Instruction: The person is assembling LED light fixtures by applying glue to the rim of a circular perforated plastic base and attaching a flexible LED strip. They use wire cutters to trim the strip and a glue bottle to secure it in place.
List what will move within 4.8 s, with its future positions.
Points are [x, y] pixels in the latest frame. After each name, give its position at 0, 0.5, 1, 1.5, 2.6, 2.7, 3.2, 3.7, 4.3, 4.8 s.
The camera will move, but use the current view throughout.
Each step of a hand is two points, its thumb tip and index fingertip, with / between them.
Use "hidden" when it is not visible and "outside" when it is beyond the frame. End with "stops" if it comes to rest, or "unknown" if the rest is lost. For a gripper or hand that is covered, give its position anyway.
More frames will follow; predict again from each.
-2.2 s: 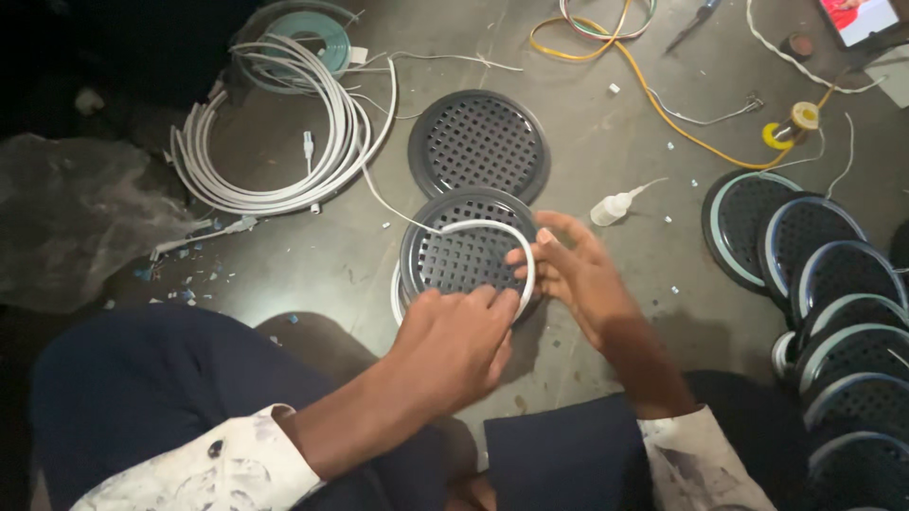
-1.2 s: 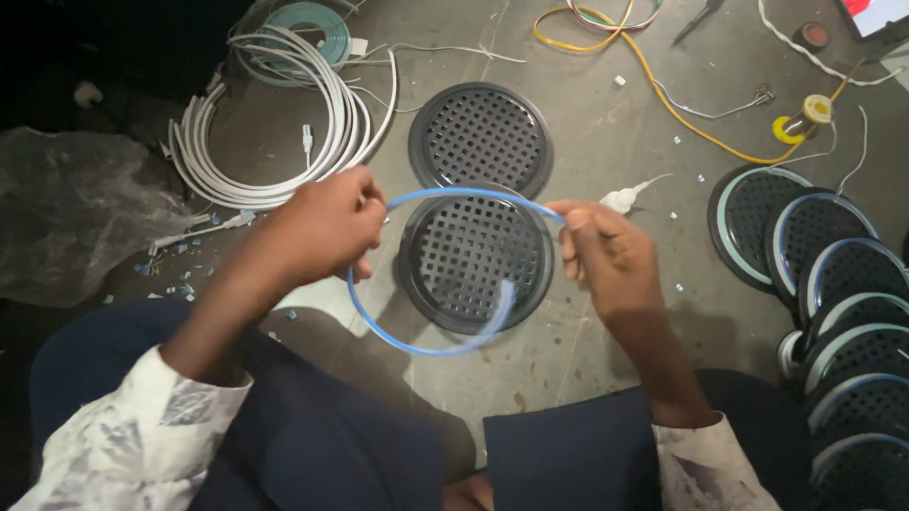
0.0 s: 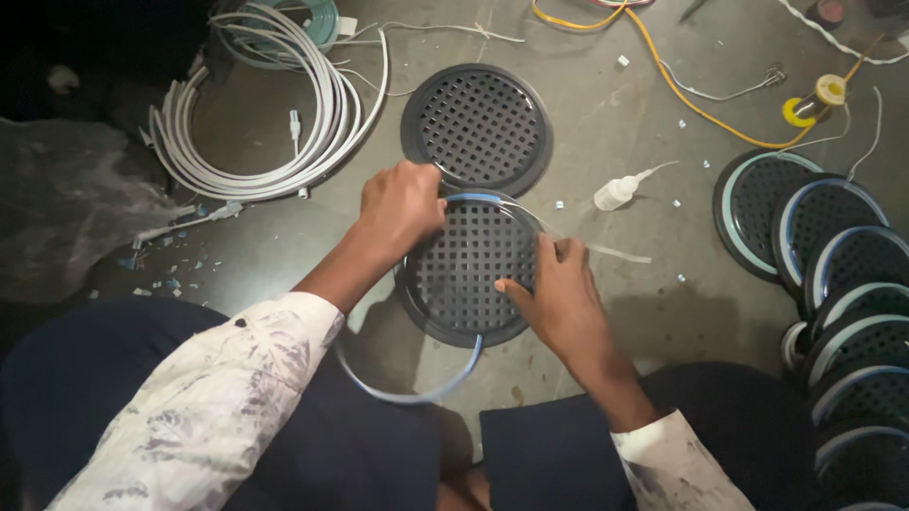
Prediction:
blue and white flexible LED strip: [342, 352] [363, 334] [360, 329] [356, 339] [356, 343] [354, 345] stops
white glue bottle with long nozzle: [616, 193] [616, 193] [616, 193] [610, 190] [541, 217] [542, 223] [518, 234] [499, 237] [497, 235] [588, 201]
left hand: [444, 200]/[430, 191] [457, 200]/[454, 186] [452, 197]/[450, 183] [447, 202]/[460, 186] [438, 206]/[458, 194] [436, 207]/[458, 194] [436, 210]/[460, 193] [438, 205]/[462, 186] stops
right hand: [501, 285]/[538, 242] [495, 291]/[539, 237] [567, 261]/[600, 245] [614, 187]/[622, 177] [580, 222]/[586, 196] [582, 225]/[591, 201] [574, 234]/[577, 209] [560, 231]/[562, 211] [559, 232]/[560, 208] [620, 209]/[638, 189]

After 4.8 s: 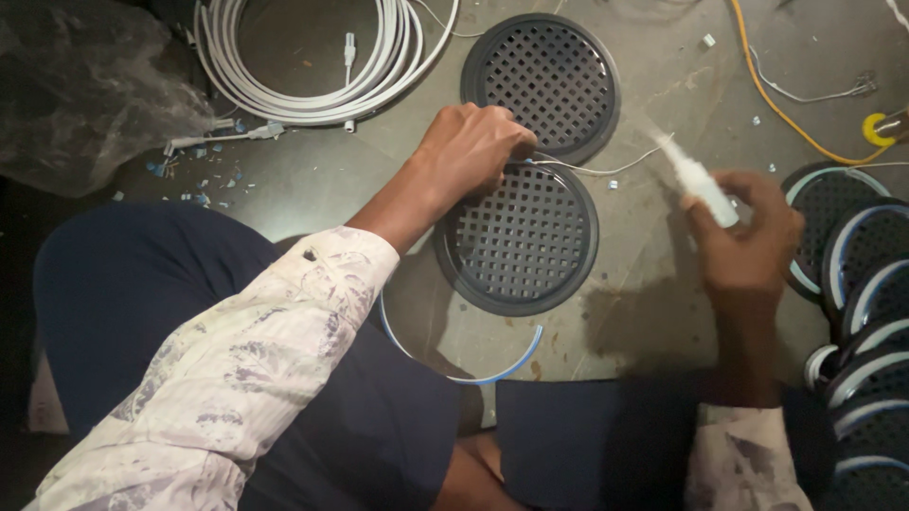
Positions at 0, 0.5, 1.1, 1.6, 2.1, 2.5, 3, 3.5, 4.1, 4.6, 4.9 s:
blue and white flexible LED strip: [382, 299] [386, 285] [385, 288] [442, 311] [483, 297] [494, 304] [502, 308] stops
white glue bottle with long nozzle: [702, 186] [729, 196] [708, 206] stops
right hand: [692, 203]/[717, 185] [701, 204]/[733, 197] [555, 300]/[555, 308] [632, 257]/[626, 262] [666, 176]/[671, 173] [631, 202]/[629, 208] [597, 228]/[610, 219] [590, 225]/[594, 224] [585, 224]/[591, 219] stops

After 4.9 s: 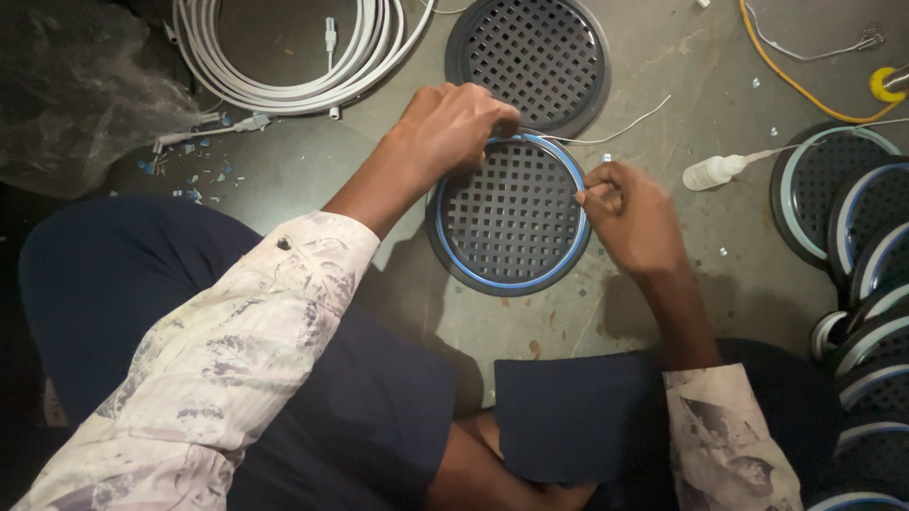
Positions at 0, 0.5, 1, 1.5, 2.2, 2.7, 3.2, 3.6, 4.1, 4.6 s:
blue and white flexible LED strip: [500, 285] [501, 285] [437, 251] [427, 230] [491, 287] [498, 290] [504, 294] stops
white glue bottle with long nozzle: [713, 170] [713, 170] [713, 170] [713, 170] [713, 170] [716, 166] [666, 148] [568, 172] [550, 172] [547, 168]
left hand: [477, 149]/[507, 128] [458, 154]/[472, 123] [427, 174]/[419, 171] [427, 177]/[417, 169] [442, 162]/[436, 159] [458, 154]/[453, 145] [460, 154]/[455, 139] [456, 150]/[455, 137] [458, 145]/[458, 131] [456, 147]/[458, 130]
right hand: [582, 196]/[590, 186] [583, 196]/[594, 183] [454, 278]/[451, 256] [445, 278]/[438, 258] [534, 227]/[549, 210] [696, 175]/[727, 168] [666, 151]/[677, 124] [582, 178]/[592, 147] [578, 182]/[582, 155] [572, 182]/[577, 155]

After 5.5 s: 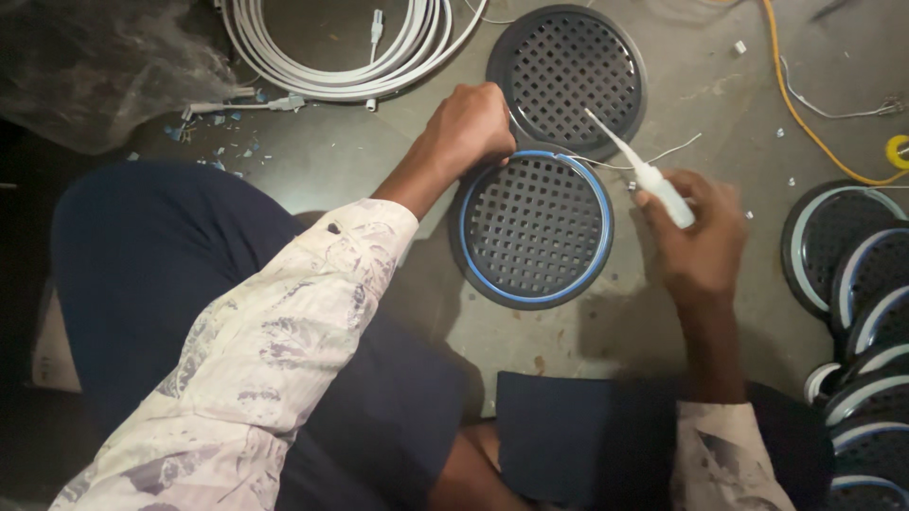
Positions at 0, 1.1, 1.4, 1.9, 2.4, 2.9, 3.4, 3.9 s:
blue and white flexible LED strip: [520, 299] [480, 297] [479, 299] [482, 293] [477, 286] [481, 292] stops
black round perforated plastic base: [533, 227] [529, 249] stops
white glue bottle with long nozzle: [662, 192] [615, 249] [624, 252] [655, 210] [648, 213] [622, 205] [595, 196] [603, 196]
left hand: [499, 149]/[499, 138] [509, 173]/[506, 163] [517, 170]/[519, 162] [504, 173]/[520, 164] [491, 177]/[522, 164] stops
right hand: [645, 199]/[663, 180] [605, 256]/[609, 245] [612, 259]/[621, 251] [639, 218]/[653, 199] [630, 220]/[645, 193] [618, 217]/[628, 186] [597, 212]/[602, 184] [608, 213]/[614, 185]

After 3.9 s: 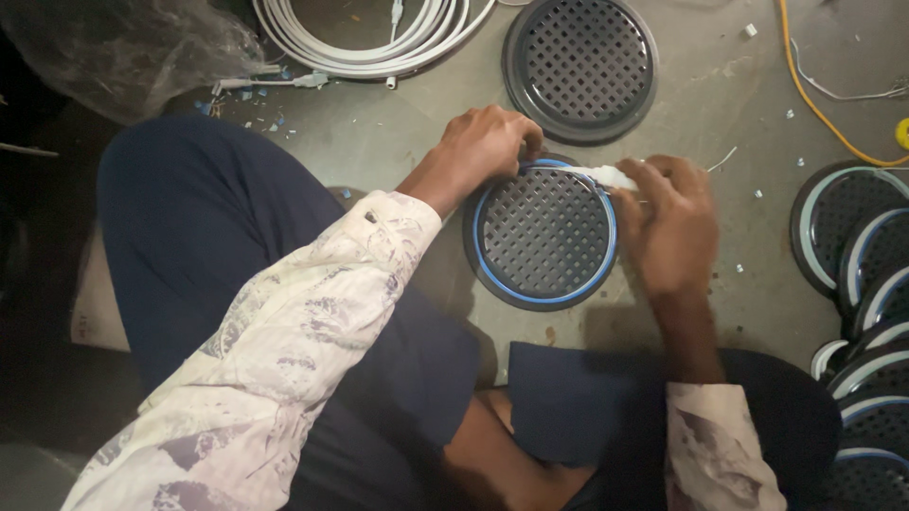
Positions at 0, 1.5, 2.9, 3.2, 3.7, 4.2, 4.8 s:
blue and white flexible LED strip: [491, 277] [475, 215] [479, 201] stops
white glue bottle with long nozzle: [615, 177] [688, 148] [693, 138] [657, 169] [626, 158] [619, 157] [669, 188]
left hand: [509, 161]/[533, 152] [512, 141]/[513, 134] [513, 147]/[540, 135] [511, 149]/[538, 139] [513, 150]/[539, 140] [511, 149]/[540, 139] [498, 159]/[500, 143]
right hand: [619, 195]/[627, 166] [591, 250]/[605, 291] [679, 154]/[694, 125] [656, 183]/[671, 152] [637, 175]/[642, 148] [635, 178]/[634, 147] [657, 196]/[673, 187]

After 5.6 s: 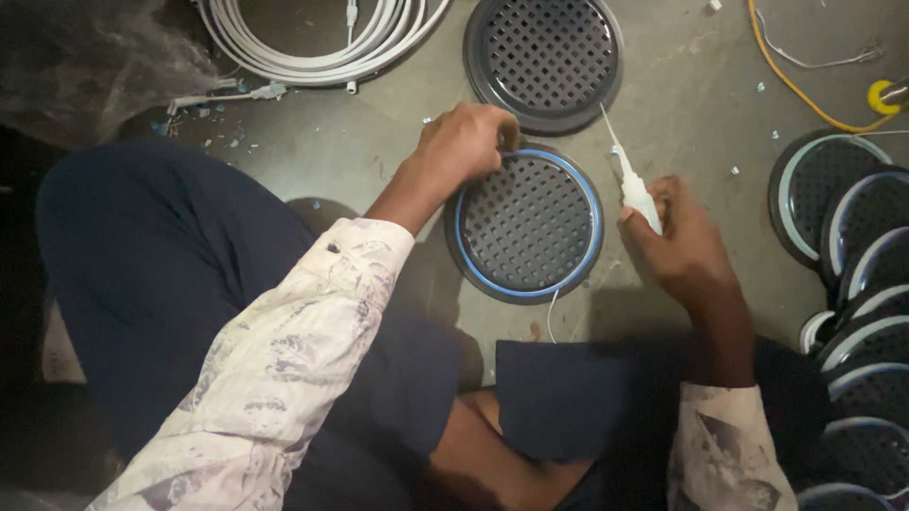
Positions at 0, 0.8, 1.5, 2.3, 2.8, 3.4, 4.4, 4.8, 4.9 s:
blue and white flexible LED strip: [493, 160] [505, 158] [507, 159] [505, 160] [508, 156] [541, 151] stops
white glue bottle with long nozzle: [639, 200] [627, 179] [609, 169] [655, 177] [641, 181] [622, 221] [633, 176] stops
left hand: [492, 155]/[509, 143] [492, 158]/[510, 147] [492, 158]/[511, 150] [493, 162]/[509, 152] [487, 169]/[513, 148] [494, 149]/[498, 139] [507, 154]/[529, 141] stops
right hand: [629, 215]/[641, 203] [620, 193]/[630, 167] [612, 187]/[619, 158] [647, 190]/[659, 171] [630, 192]/[644, 177] [612, 229]/[621, 211] [627, 188]/[639, 165] stops

